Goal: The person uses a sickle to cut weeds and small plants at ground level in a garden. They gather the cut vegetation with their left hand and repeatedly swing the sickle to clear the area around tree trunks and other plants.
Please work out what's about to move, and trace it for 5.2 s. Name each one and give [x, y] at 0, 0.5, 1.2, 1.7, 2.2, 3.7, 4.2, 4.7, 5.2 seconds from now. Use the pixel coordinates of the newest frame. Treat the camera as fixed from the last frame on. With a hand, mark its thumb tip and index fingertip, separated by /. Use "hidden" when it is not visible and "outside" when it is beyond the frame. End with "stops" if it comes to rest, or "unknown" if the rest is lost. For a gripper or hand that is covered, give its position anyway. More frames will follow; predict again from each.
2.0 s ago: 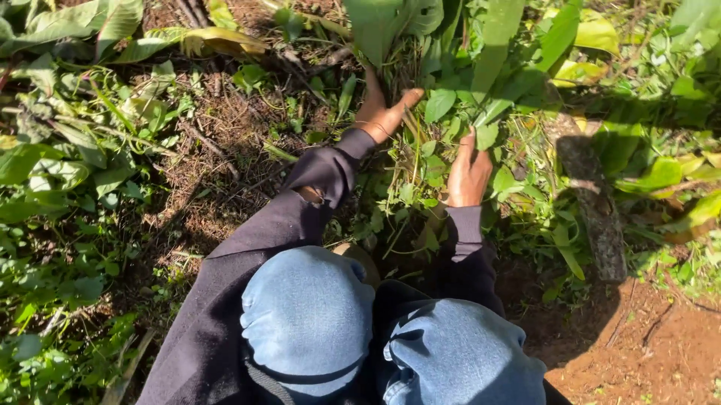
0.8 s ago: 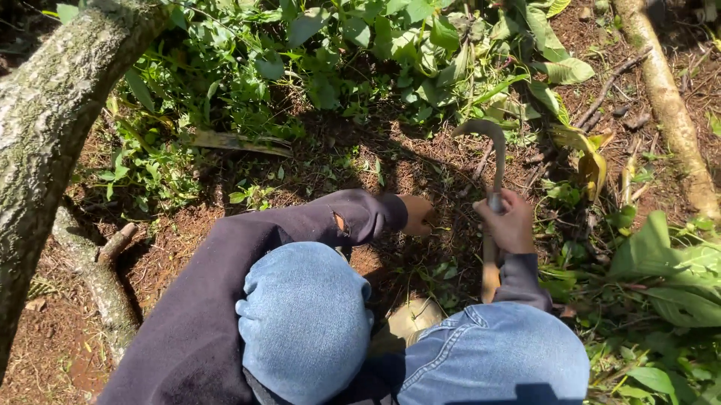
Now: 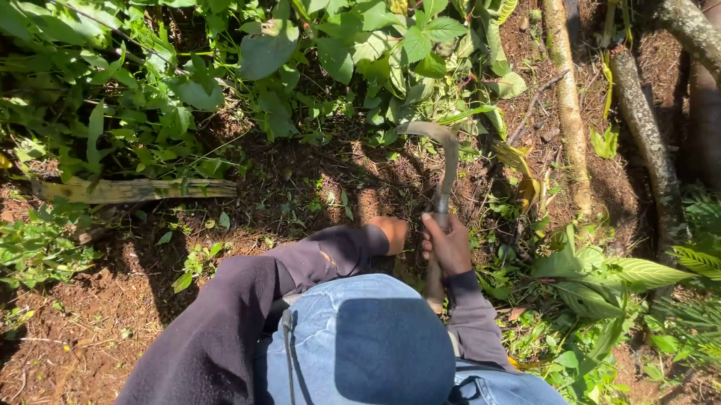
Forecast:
curved sickle with wooden handle: [443, 197] [429, 127] [411, 141] [404, 142] [404, 140] [349, 122] [348, 113] [354, 119] [336, 126]
small bunch of leafy green weeds: hidden hidden hidden [287, 97] [308, 137] [269, 116] [235, 110] [234, 136] [231, 144]
left hand: [403, 242]/[396, 240] [412, 109]/[418, 106] [321, 93]/[318, 101] [315, 121]/[311, 121] [338, 151]/[348, 138] [306, 107]/[315, 90] [267, 97]/[263, 97] [259, 126]/[253, 118] [248, 145]/[246, 140]
right hand: [425, 216]/[428, 219] [410, 154]/[415, 154] [404, 164]/[407, 154] [397, 168]/[403, 156] [397, 171]/[397, 164] [352, 155]/[355, 152] [351, 118]/[347, 136] [352, 143]/[356, 152] [340, 153]/[349, 159]

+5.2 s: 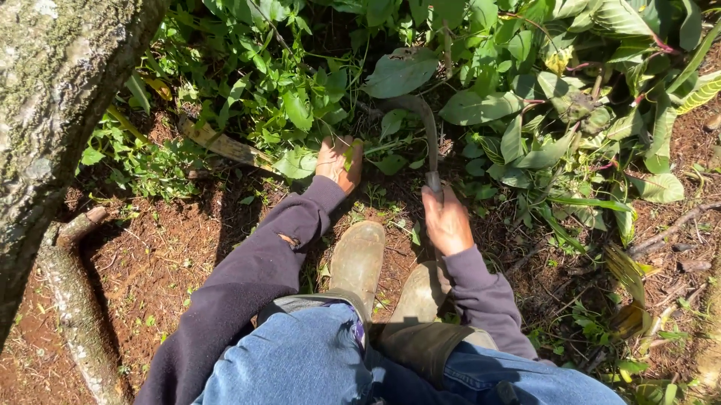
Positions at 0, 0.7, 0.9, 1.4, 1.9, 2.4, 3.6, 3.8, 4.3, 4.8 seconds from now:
curved sickle with wooden handle: [433, 172] [477, 174] [457, 158] [463, 186] [478, 186] [456, 177] [414, 123] [426, 129] [377, 117] [328, 152]
small bunch of leafy green weeds: [332, 149] [368, 131] [369, 127] [360, 142] [350, 121] [336, 138] [329, 98] [308, 136] [296, 152] [265, 147]
left hand: [346, 155]/[346, 150] [412, 131]/[414, 110] [399, 132]/[397, 128] [394, 156]/[401, 136] [373, 123]/[376, 119] [351, 156]/[357, 146] [360, 91]/[356, 93] [340, 140]/[338, 136] [317, 156]/[316, 151] [289, 141]/[272, 88]
right hand: [425, 200]/[432, 208] [467, 187]/[464, 201] [451, 179]/[448, 193] [455, 197]/[452, 212] [467, 196]/[458, 212] [441, 195]/[444, 211] [408, 135]/[422, 148] [416, 149]/[425, 164] [376, 139]/[381, 148] [330, 174]/[352, 177]

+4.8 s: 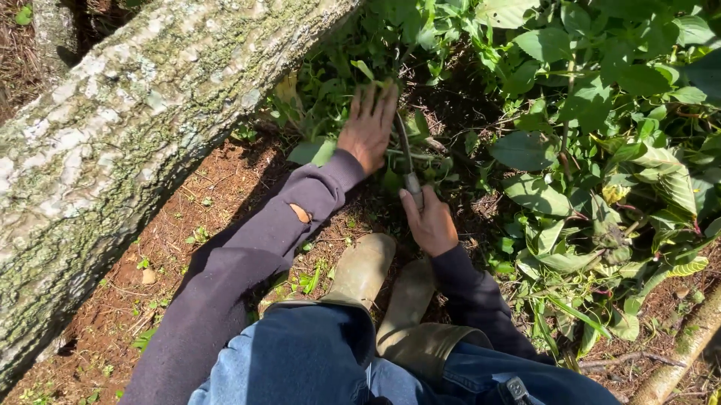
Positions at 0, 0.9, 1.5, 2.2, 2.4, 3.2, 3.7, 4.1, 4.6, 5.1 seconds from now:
curved sickle with wooden handle: [410, 173] [440, 179] [455, 159] [449, 163] [470, 175] [428, 170] [431, 169] [455, 180] [467, 184] [438, 155]
small bunch of leafy green weeds: [355, 137] [337, 154] [336, 163] [369, 132] [352, 161] [338, 165] [341, 177] [353, 151] [349, 178] [332, 184]
left hand: [377, 142]/[396, 92] [349, 182]/[349, 155] [345, 179]/[347, 159] [377, 147]/[372, 124] [362, 153]/[367, 148] [347, 171]/[358, 167] [354, 179]/[356, 167] [364, 169]/[383, 113] [369, 180]/[363, 175] [321, 190]/[328, 163]
right hand: [405, 195]/[416, 204] [430, 202]/[445, 210] [437, 178]/[443, 191] [436, 182]/[444, 195] [452, 193]/[453, 205] [414, 191]/[429, 200] [422, 189]/[434, 200] [439, 199]/[448, 214] [450, 197]/[454, 214] [426, 173]/[428, 187]

